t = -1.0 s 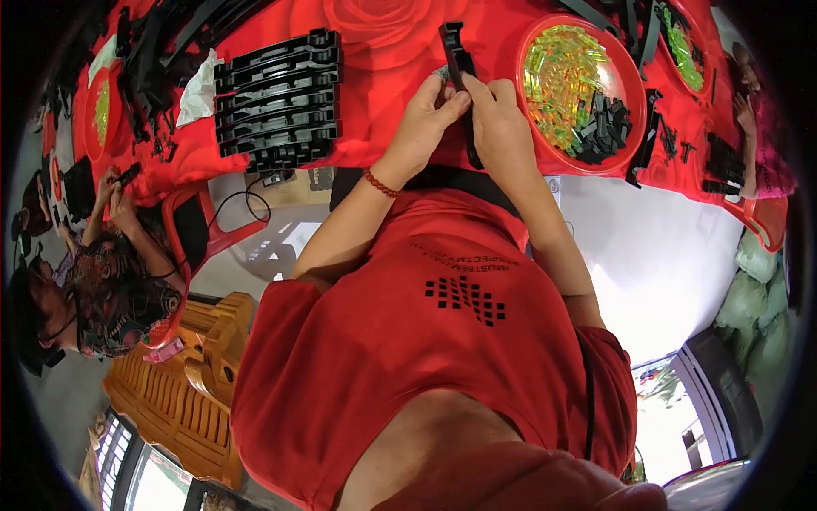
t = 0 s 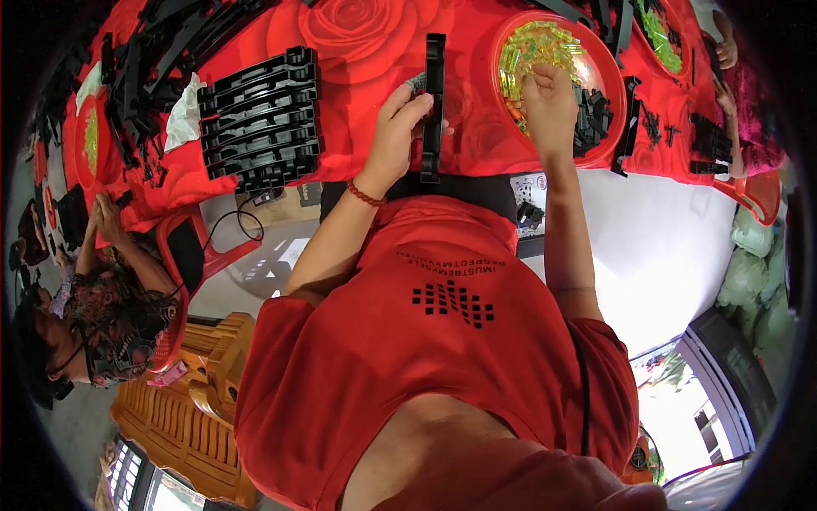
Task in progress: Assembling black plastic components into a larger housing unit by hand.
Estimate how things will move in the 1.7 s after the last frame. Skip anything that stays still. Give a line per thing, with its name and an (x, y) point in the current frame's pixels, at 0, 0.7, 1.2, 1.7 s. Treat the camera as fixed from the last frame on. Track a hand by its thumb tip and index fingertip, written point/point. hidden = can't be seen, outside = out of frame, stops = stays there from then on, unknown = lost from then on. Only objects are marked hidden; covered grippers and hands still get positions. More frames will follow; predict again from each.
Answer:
long black plastic housing: (434, 107) (439, 105) (444, 101) (451, 100)
left hand: (426, 97)/(436, 91) (441, 126)/(436, 91) (443, 127)/(440, 97) (447, 126)/(445, 92)
right hand: (525, 78)/(531, 70) (541, 45)/(552, 45) (541, 46)/(552, 44) (480, 89)/(480, 77)

